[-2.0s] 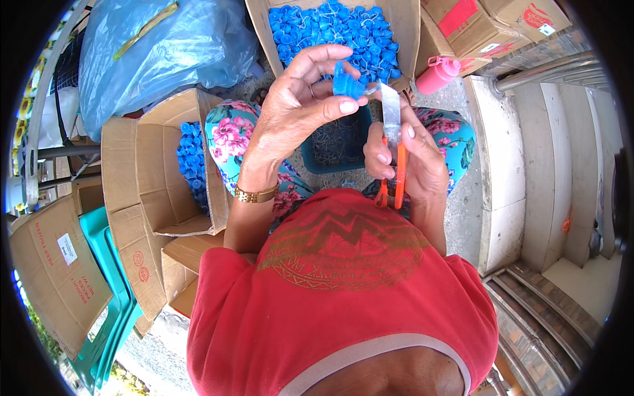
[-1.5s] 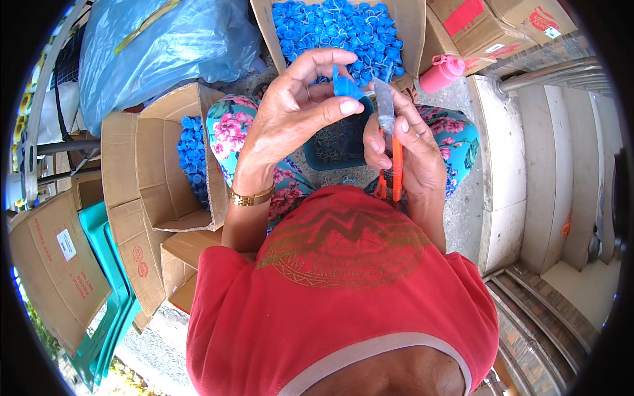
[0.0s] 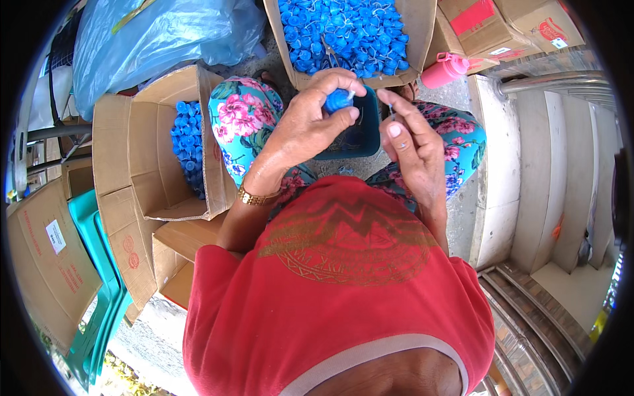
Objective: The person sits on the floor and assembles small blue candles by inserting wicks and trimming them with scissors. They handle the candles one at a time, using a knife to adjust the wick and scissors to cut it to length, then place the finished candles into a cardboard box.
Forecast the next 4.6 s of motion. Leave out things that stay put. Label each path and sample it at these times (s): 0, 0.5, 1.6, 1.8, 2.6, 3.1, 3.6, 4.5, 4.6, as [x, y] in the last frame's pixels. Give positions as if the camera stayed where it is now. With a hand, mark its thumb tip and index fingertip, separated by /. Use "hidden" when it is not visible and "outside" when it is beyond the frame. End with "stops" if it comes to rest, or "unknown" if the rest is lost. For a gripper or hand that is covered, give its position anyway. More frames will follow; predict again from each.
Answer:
orange utility knife: [394, 127] [400, 142] [396, 136] [397, 136] [409, 142] [398, 131] [385, 132] [407, 124] [408, 123]
small blue candle: [339, 100] [351, 116] [366, 106] [366, 103] [366, 112] [146, 114] hidden hidden hidden
left hand: [355, 111]/[363, 87] [353, 129]/[360, 55] [367, 106]/[377, 92] [369, 101]/[383, 88] [370, 139]/[375, 94] [171, 97]/[148, 78] [361, 62]/[351, 54] [375, 57]/[380, 54] [376, 60]/[379, 55]
right hand: [391, 125]/[385, 96] [400, 116]/[383, 98] [378, 138]/[383, 96] [378, 136]/[384, 96] [420, 125]/[390, 101] [404, 113]/[379, 102] [384, 114]/[365, 110] [419, 106]/[392, 92] [421, 105]/[393, 90]

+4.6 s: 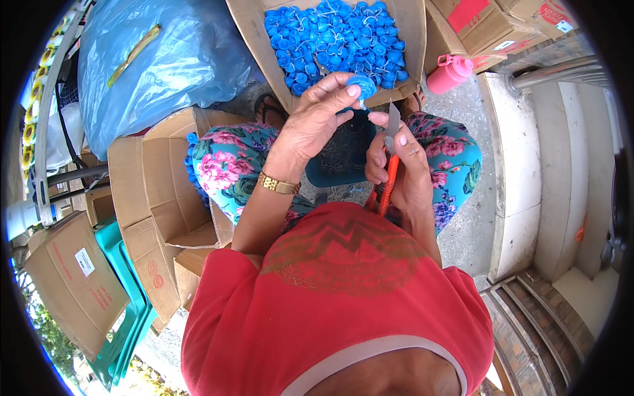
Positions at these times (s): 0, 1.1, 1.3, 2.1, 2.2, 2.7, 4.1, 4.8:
orange utility knife: [390, 156] [374, 143] [374, 151] [379, 155] [369, 156] [375, 160] [356, 149] [347, 161]
small blue candle: [362, 87] [345, 134] [344, 127] [317, 148] [312, 145] [302, 143] [320, 145] [312, 140]
left hand: [352, 89]/[358, 81] [333, 108]/[358, 107] [372, 126]/[360, 124] [332, 156]/[328, 130] [330, 157]/[321, 129] [276, 127]/[320, 118] [329, 159]/[331, 135] [330, 152]/[318, 129]
right hand: [403, 135]/[374, 120] [371, 145]/[369, 112] [369, 143]/[366, 110] [371, 156]/[368, 125] [366, 162]/[361, 132] [367, 167]/[363, 131] [353, 155]/[347, 115] [345, 164]/[337, 123]

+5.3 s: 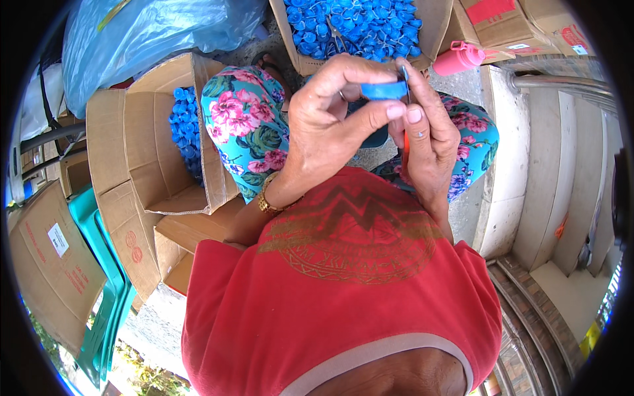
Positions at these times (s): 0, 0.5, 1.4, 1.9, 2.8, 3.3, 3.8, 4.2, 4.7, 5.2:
orange utility knife: [407, 121] [403, 118] [413, 129] [402, 113] [404, 126] [400, 128] [355, 117] [347, 121] [410, 119] [414, 123]
small blue candle: [383, 90] [378, 85] [389, 83] [379, 80] [375, 81] [134, 88] hidden hidden hidden hidden
small blue candle: hidden hidden hidden hidden hidden hidden hidden hidden [387, 51] [396, 67]
left hand: [394, 106]/[387, 75] [373, 88]/[386, 69] [371, 83]/[392, 58] [378, 90]/[384, 61] [369, 86]/[382, 63] [146, 95]/[131, 76] [360, 56]/[355, 53] [362, 58]/[361, 53] [385, 39]/[393, 41] [403, 82]/[408, 53]
right hand: [408, 104]/[402, 65] [400, 123]/[399, 74] [425, 109]/[401, 71] [399, 117]/[401, 74] [407, 113]/[394, 75] [402, 106]/[386, 78] [357, 120]/[353, 113] [351, 124]/[349, 117] [434, 96]/[395, 71] [437, 100]/[401, 68]

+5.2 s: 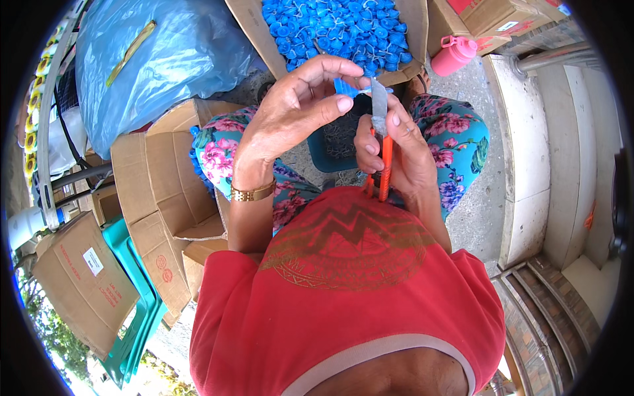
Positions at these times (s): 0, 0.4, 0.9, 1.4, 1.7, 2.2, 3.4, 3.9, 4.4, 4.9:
orange utility knife: [382, 139] [385, 133] [359, 152] [404, 98] [375, 113] [351, 151] [387, 112] [371, 47] [377, 58] [377, 58]
navy-handled scissors: [322, 51] [322, 51] [322, 51] [322, 51] [322, 51] [322, 51] [322, 51] [320, 56] [317, 63] [313, 73]
small blue candle: [346, 89] [332, 111] [311, 117] [278, 136] [310, 128] [174, 131] hidden hidden hidden hidden
small blue candle: hidden hidden hidden hidden hidden hidden [333, 85] [254, 61] [245, 65] [235, 79]
left hand: [353, 103]/[359, 70] [330, 98]/[353, 75] [332, 122]/[340, 79] [305, 138]/[319, 98] [335, 130]/[310, 92] [264, 76]/[244, 61] [334, 71]/[343, 63] [233, 56]/[257, 42] [230, 61]/[256, 48] [210, 65]/[255, 41]
right hand: [398, 111]/[362, 86] [361, 120]/[335, 89] [358, 127]/[329, 96] [427, 95]/[417, 59] [397, 102]/[398, 64] [361, 127]/[338, 132] [401, 93]/[382, 83] [373, 45]/[377, 38] [338, 72]/[348, 63] [323, 97]/[313, 69]

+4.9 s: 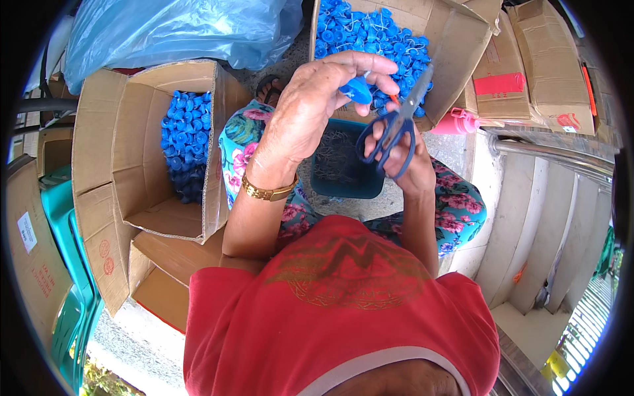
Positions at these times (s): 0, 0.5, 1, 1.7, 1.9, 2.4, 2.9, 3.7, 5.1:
navy-handled scissors: [401, 121] [407, 184] [416, 189] [418, 182] [414, 182] [454, 183] [459, 182] [443, 181] [479, 219]
small blue candle: [356, 91] [380, 119] [391, 127] [406, 136] [400, 142] hidden hidden hidden hidden
left hand: [352, 60]/[391, 66] [385, 90]/[425, 106] [398, 99]/[436, 117] [416, 118]/[427, 136] [407, 122]/[413, 137] [394, 138]/[398, 132] [227, 60]/[202, 43] [327, 93]/[328, 88] [459, 169]/[468, 132]
right hand: [398, 146]/[387, 108] [381, 211]/[386, 168] [392, 211]/[394, 175] [387, 190]/[393, 174] [384, 189]/[390, 177] [451, 186]/[423, 163] [447, 188]/[425, 168] [409, 185]/[411, 168] [432, 203]/[442, 176]

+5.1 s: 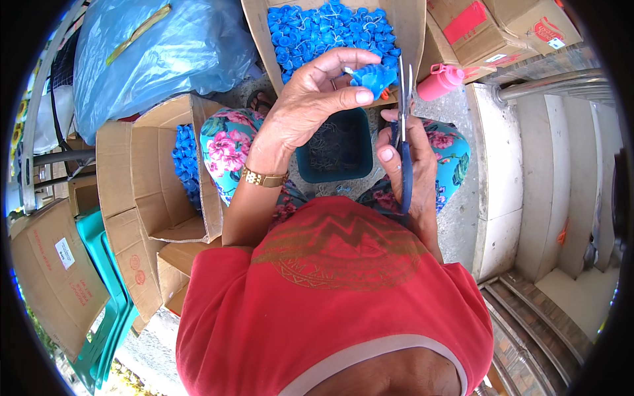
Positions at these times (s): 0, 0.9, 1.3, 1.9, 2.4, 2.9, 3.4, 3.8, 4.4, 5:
orange utility knife: [386, 93] [386, 93] [355, 73] [333, 124] [331, 136] [325, 134] [323, 130] [349, 121] [330, 138] [358, 155]
navy-handled scissors: [403, 134] [327, 74] stops
blue candle with excess wax rim: [373, 79] [301, 84] [301, 86] [300, 83] [326, 101] [320, 112] [319, 112] [330, 114] stops
left hand: [371, 94]/[376, 58] [310, 98]/[297, 70] [303, 94]/[302, 69] [294, 89]/[297, 68] [326, 112]/[327, 90] [329, 121]/[324, 110] [327, 118]/[324, 109] [325, 117]/[332, 108] [329, 122]/[331, 101] [310, 115]/[325, 96]
right hand: [373, 145]/[386, 118] [340, 83]/[344, 82] [364, 81]/[369, 69] [340, 109]/[335, 100] [342, 132]/[351, 92] [338, 134]/[337, 99] [342, 128]/[337, 102] [365, 120]/[354, 99] [345, 135]/[346, 99] [373, 131]/[358, 102]

